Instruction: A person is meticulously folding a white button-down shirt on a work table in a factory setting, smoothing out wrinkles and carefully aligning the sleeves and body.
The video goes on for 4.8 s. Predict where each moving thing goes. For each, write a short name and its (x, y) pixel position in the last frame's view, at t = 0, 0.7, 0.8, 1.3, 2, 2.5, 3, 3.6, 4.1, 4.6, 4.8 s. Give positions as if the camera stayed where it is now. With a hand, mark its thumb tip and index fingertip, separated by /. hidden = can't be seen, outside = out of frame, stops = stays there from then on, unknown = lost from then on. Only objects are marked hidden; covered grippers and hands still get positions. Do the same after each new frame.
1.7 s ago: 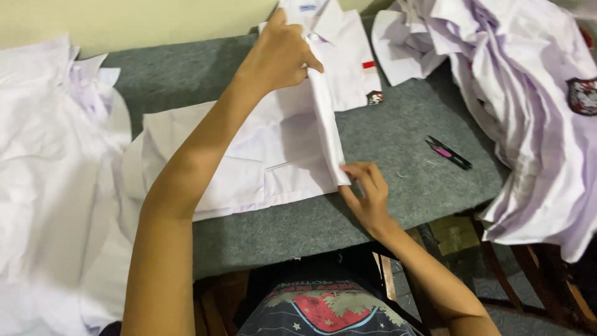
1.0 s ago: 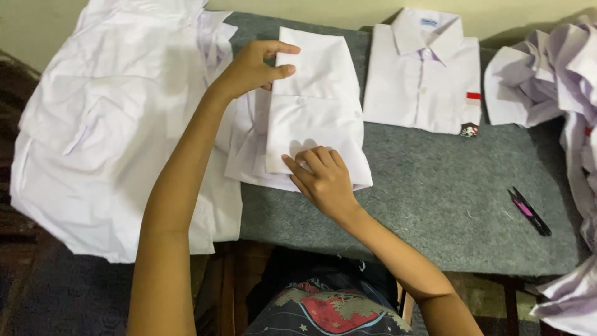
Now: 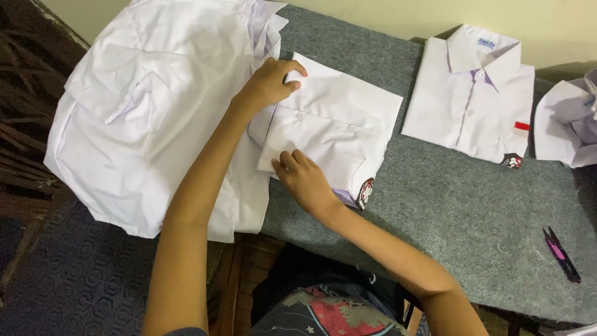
white button-down shirt with a crest patch: (328, 126) (329, 130) (331, 130) (327, 128) (346, 130) (425, 180) (420, 184) stops
left hand: (298, 85)/(305, 77) (300, 91)/(293, 59) (300, 96)/(288, 69) (274, 153)/(256, 153) (282, 130)/(280, 129) (390, 115)/(383, 110) (379, 127)/(369, 111) (370, 207)/(353, 189) (350, 215)/(336, 210) (349, 215)/(336, 205) (351, 216)/(336, 199)
right hand: (295, 169)/(280, 163) (294, 174)/(277, 163) (273, 183)/(270, 166) (353, 86)/(371, 86) (395, 103)/(409, 116) (471, 220)/(471, 232) (459, 234)/(461, 243) (497, 149)/(493, 149) (490, 149)/(490, 152) (488, 150)/(491, 152) (499, 149)/(504, 149)

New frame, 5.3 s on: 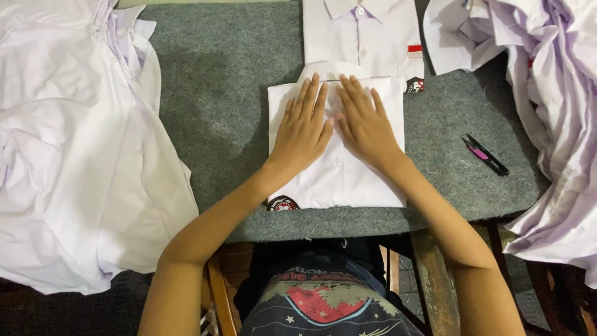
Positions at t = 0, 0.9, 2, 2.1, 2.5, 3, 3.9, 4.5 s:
left hand: (328, 122)/(325, 85) (322, 122)/(313, 87) (317, 103)/(326, 86) (315, 102)/(325, 86) (312, 108)/(322, 87) (336, 129)/(338, 99) (323, 139)/(313, 105) (333, 169)/(334, 137)
right hand: (339, 115)/(337, 87) (350, 115)/(356, 89) (372, 90)/(377, 87) (375, 92)/(379, 88) (376, 89)/(386, 87) (344, 111)/(346, 95) (359, 121)/(369, 97) (346, 164)/(344, 137)

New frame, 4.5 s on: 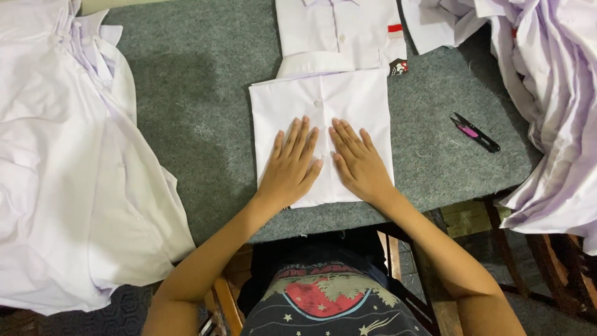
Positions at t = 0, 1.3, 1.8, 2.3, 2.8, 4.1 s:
left hand: (320, 162)/(317, 130) (312, 185)/(308, 152) (299, 153)/(303, 122) (313, 113)/(327, 88) (281, 92)/(294, 80) (269, 85)/(261, 75)
right hand: (333, 156)/(328, 129) (342, 178)/(346, 147) (339, 153)/(337, 123) (312, 155)/(316, 125) (323, 156)/(317, 139) (275, 77)/(279, 65)

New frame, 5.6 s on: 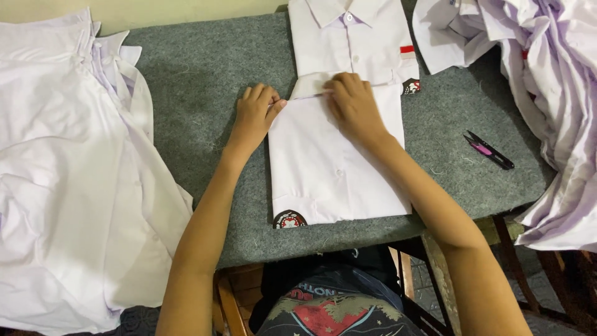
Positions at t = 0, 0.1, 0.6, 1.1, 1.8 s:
left hand: (286, 102)/(276, 105) (287, 102)/(277, 104) (287, 102)/(276, 104) (288, 101)/(277, 104) (312, 119)/(323, 101)
right hand: (327, 99)/(325, 90) (341, 102)/(340, 90) (358, 110)/(359, 85) (370, 100)/(372, 95) (342, 137)/(336, 111)

